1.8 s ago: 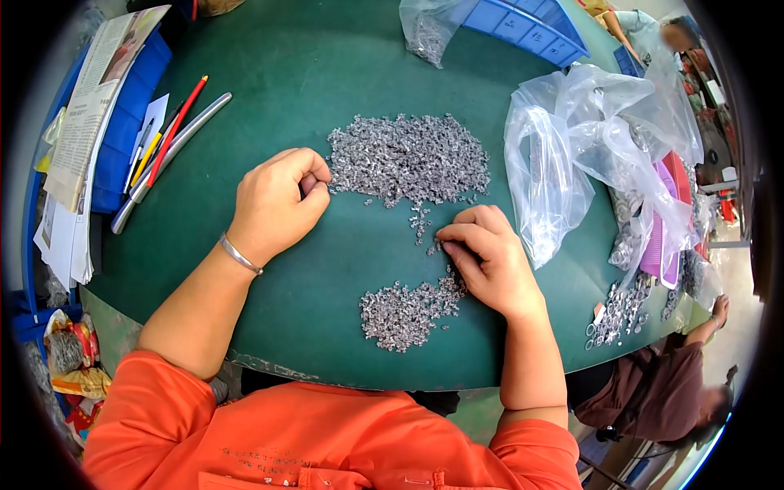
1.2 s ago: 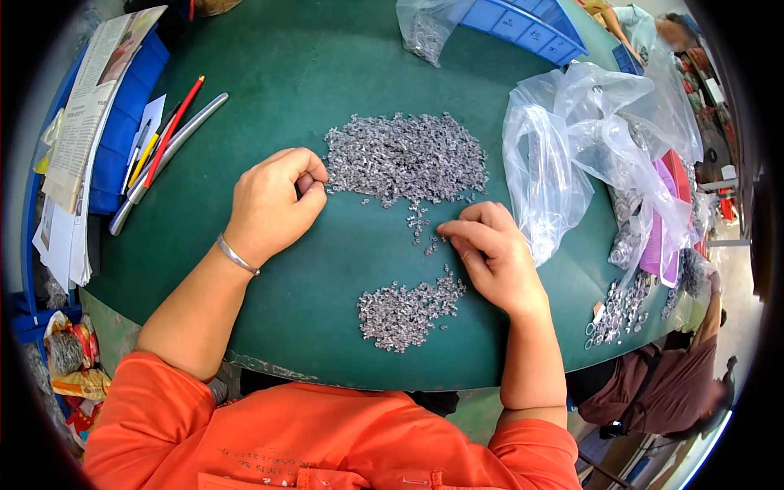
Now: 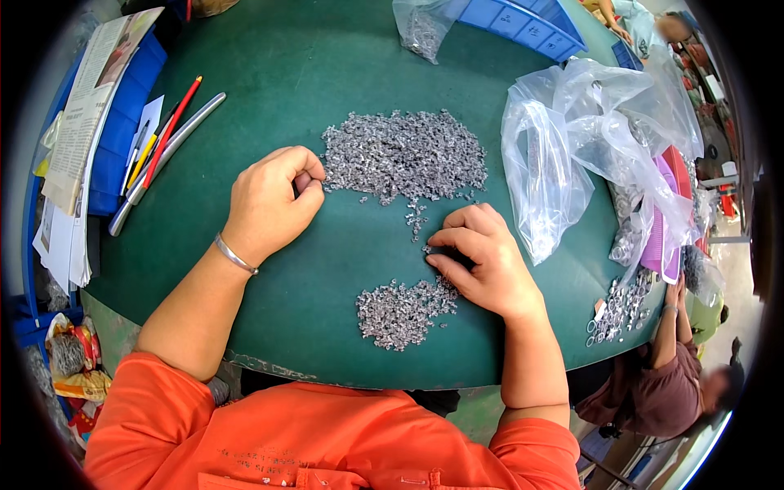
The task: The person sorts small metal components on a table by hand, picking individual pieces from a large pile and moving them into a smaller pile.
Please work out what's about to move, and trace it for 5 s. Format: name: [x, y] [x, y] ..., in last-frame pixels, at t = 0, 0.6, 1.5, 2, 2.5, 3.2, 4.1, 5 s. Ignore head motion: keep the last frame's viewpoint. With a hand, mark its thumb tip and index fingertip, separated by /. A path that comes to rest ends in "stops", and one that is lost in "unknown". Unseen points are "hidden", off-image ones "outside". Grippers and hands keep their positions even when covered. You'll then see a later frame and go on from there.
small grey metal component: hidden hidden [418, 244] [418, 244] [418, 244] [418, 273] hidden hidden
right hand: [439, 255]/[439, 245] [450, 266]/[438, 255] [448, 241]/[439, 230] [434, 254]/[436, 245] [444, 260]/[440, 250] [431, 272]/[420, 263] [448, 243]/[446, 235] [452, 249]/[449, 240]

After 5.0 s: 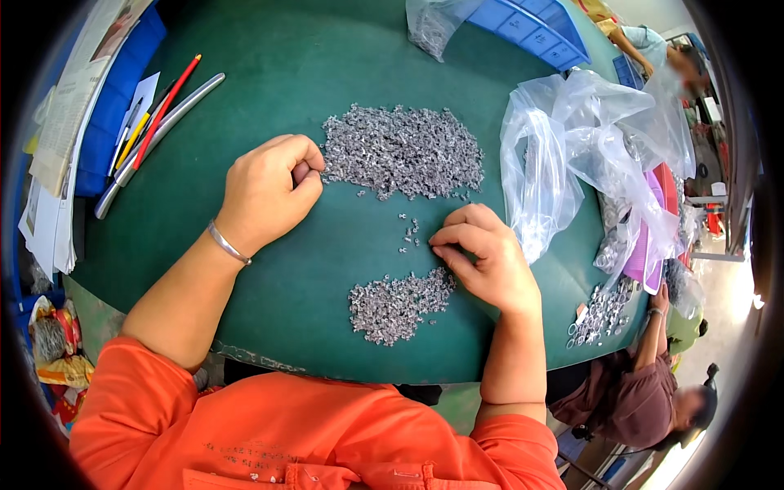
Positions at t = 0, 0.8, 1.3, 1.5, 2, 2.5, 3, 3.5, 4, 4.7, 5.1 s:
right hand: [444, 247]/[442, 239] [433, 253]/[432, 245] [428, 243]/[428, 234] [435, 229]/[433, 223] [436, 241]/[433, 232] [428, 249]/[422, 241] [429, 256]/[426, 248] [441, 242]/[437, 233] [423, 253]/[422, 239] [435, 259]/[430, 250] [420, 252]/[420, 245]

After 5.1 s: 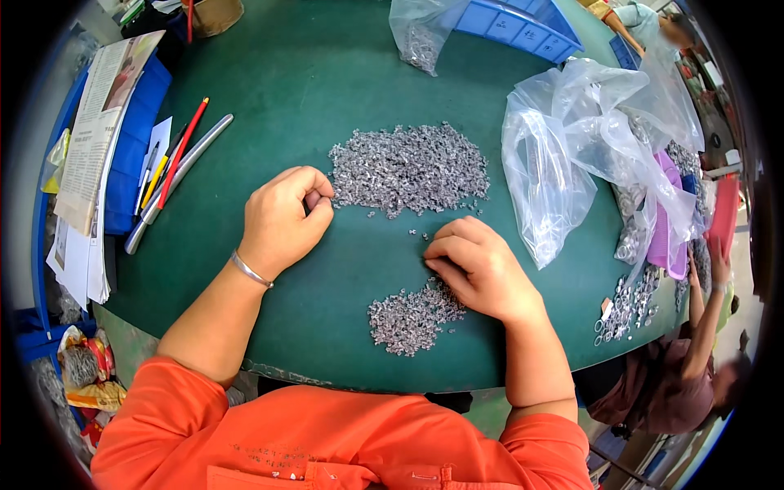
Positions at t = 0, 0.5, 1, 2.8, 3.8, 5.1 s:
right hand: [434, 264]/[433, 257] [435, 245]/[434, 237] [428, 247]/[431, 243] [469, 233]/[464, 223] [463, 249]/[457, 241] [437, 268]/[433, 258]

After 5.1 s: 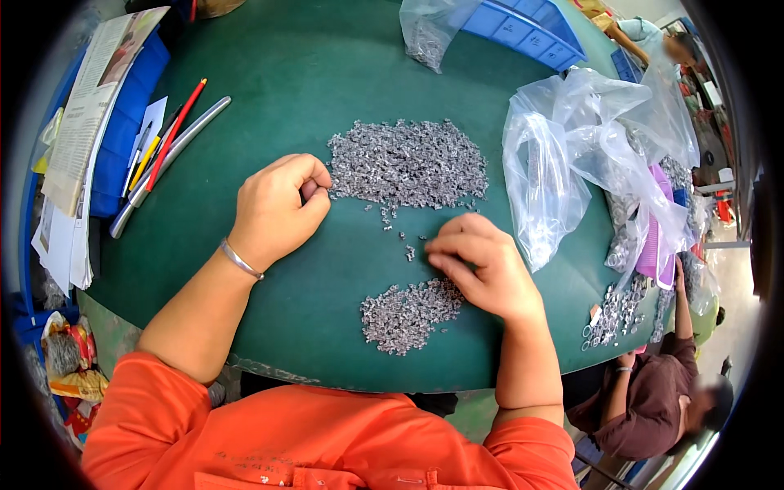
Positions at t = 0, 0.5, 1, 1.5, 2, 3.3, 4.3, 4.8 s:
right hand: [431, 266]/[428, 255] [426, 257]/[417, 246] [433, 246]/[430, 233] [425, 256]/[423, 248] [424, 253]/[421, 241] [450, 282]/[420, 280] [461, 229]/[455, 220] [453, 229]/[451, 220]

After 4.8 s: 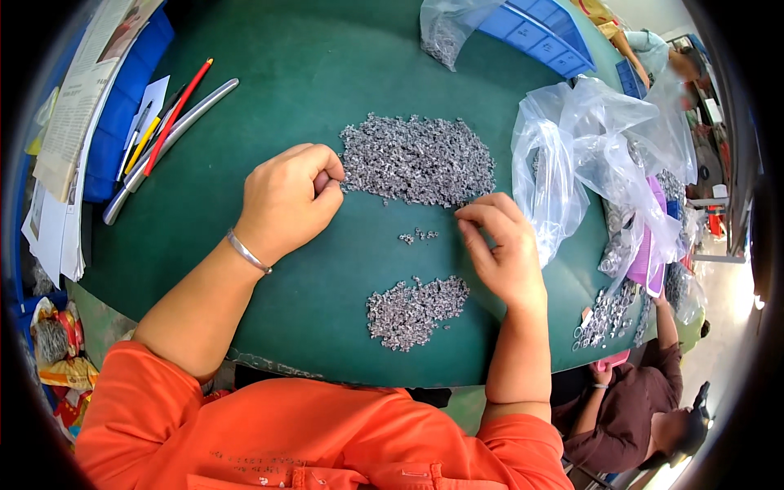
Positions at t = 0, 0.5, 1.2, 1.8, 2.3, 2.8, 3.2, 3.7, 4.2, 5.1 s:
right hand: [459, 227]/[458, 218] [454, 238]/[453, 228] [441, 243]/[438, 233] [441, 251]/[441, 244] [447, 247]/[431, 233] [424, 246]/[423, 236] [408, 243]/[409, 235] [462, 254]/[443, 241] [419, 256]/[385, 238] [472, 230]/[462, 212]

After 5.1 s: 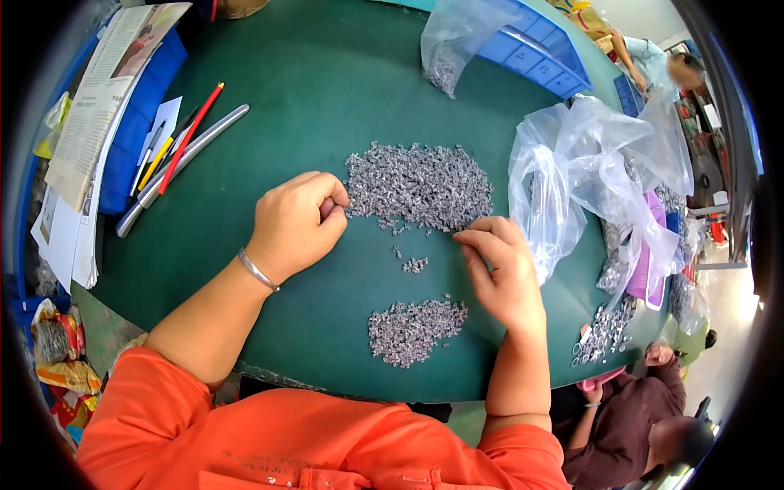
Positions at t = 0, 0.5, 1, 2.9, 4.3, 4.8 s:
right hand: [470, 251]/[460, 235] [435, 270]/[429, 257] [452, 253]/[453, 245] [455, 263]/[455, 256] [453, 258]/[453, 249] [442, 272]/[439, 261]

